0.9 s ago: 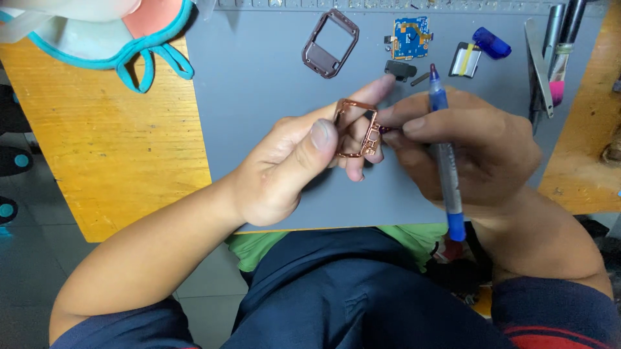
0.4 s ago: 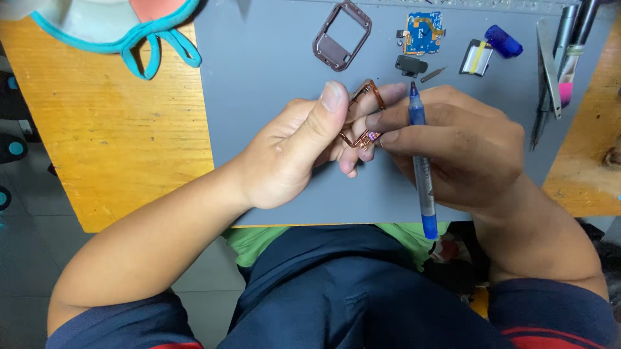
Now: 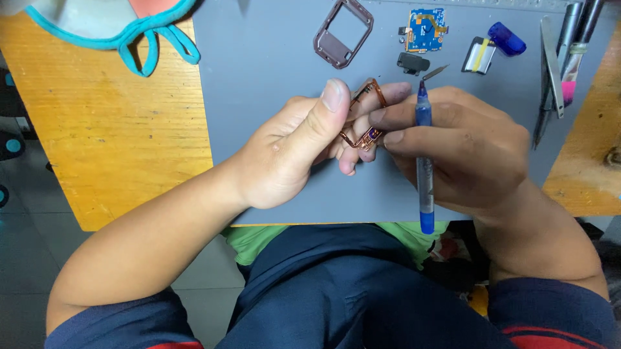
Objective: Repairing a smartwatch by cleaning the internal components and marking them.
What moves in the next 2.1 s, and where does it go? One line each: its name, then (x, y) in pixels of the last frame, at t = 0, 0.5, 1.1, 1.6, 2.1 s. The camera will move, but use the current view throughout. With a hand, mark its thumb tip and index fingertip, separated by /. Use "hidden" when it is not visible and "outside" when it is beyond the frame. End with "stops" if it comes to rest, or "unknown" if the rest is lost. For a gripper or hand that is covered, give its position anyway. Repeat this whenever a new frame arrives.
copper smartwatch frame: (363, 114) (362, 116) (380, 118) (389, 129) (390, 125)
blue marker pen: (425, 160) (425, 168) (463, 144) (471, 160) (452, 194)
small purple watch part: (373, 134) (369, 138) (399, 115) (403, 102) (397, 95)
left hand: (333, 88)/(384, 134) (331, 88)/(362, 157) (369, 147)/(403, 77) (384, 173)/(384, 88) (386, 173)/(362, 58)
right hand: (393, 148)/(392, 146) (396, 164)/(391, 155) (389, 170)/(443, 113) (392, 170)/(453, 124) (400, 159)/(423, 168)

